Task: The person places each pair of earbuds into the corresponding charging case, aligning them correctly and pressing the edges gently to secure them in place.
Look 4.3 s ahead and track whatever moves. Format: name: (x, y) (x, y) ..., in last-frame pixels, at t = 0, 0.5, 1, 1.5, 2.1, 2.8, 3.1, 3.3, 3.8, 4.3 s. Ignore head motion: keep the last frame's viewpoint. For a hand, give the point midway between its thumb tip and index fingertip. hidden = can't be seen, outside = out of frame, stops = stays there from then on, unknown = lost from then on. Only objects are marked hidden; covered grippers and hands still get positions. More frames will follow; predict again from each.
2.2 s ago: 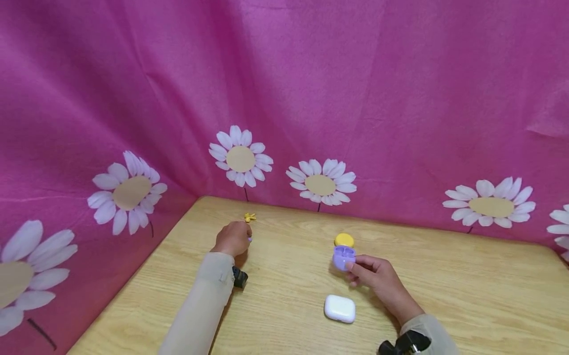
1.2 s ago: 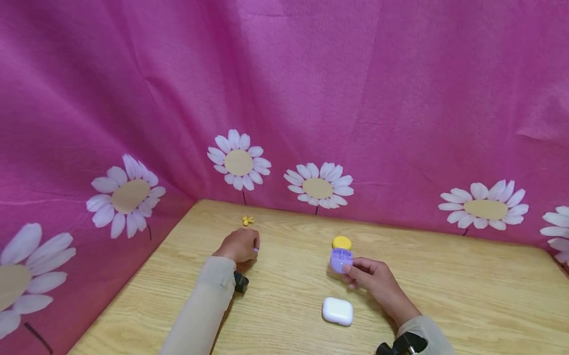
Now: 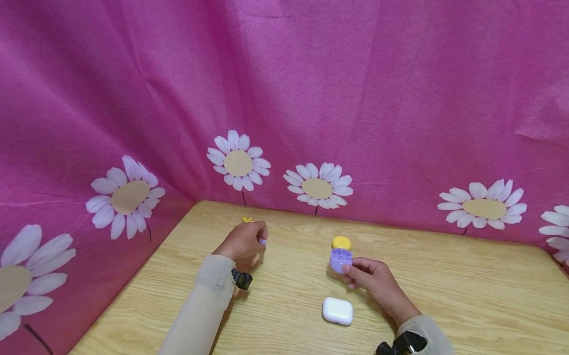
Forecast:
purple earbud: (263, 242) (265, 241) (270, 240) (276, 237) (286, 235) (294, 233) (296, 233) (297, 233) (302, 235) (316, 238)
left hand: (268, 240) (272, 240) (275, 240) (282, 236) (291, 234) (298, 233) (300, 233) (302, 232) (307, 232) (319, 233)

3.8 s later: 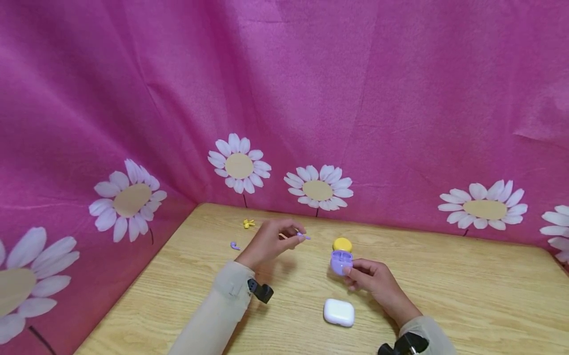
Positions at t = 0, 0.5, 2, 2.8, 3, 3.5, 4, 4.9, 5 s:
purple earbud: (302, 237) (316, 240) (343, 244) (345, 252) (345, 254) (345, 257) stops
left hand: (307, 234) (319, 235) (346, 243) (347, 250) (346, 252) stops

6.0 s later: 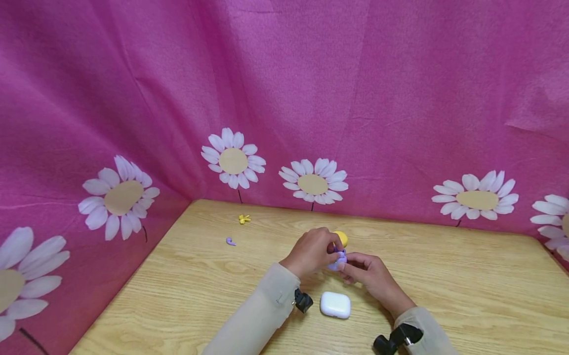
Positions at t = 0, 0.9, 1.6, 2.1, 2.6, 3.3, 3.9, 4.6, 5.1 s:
left hand: (343, 250) (342, 250) (338, 246) (335, 245) (328, 245) (310, 239) (290, 230) (261, 223) (247, 226)

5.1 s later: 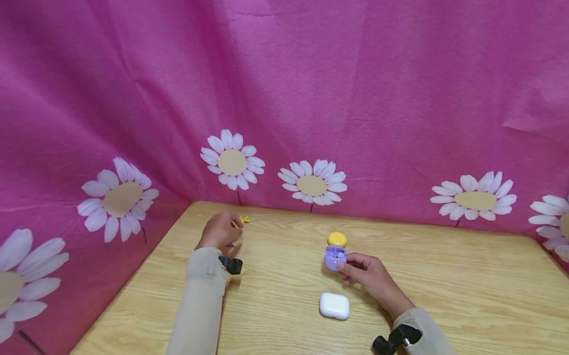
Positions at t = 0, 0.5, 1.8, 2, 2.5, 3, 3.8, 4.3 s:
left hand: (247, 227) (238, 233) (235, 244) (234, 245) (235, 244) (236, 244) (243, 239) (245, 232)

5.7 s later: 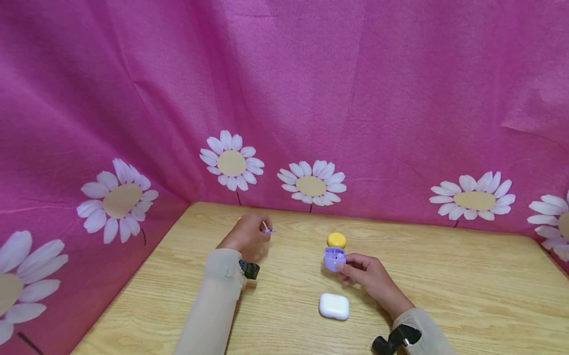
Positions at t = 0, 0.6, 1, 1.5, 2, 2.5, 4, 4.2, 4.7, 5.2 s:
purple earbud: (269, 231) (278, 229) (286, 232) (298, 233) (307, 236) (315, 240) (324, 249) (325, 250) stops
left hand: (274, 232) (284, 230) (291, 231) (303, 233) (310, 235) (316, 239) (328, 246) stops

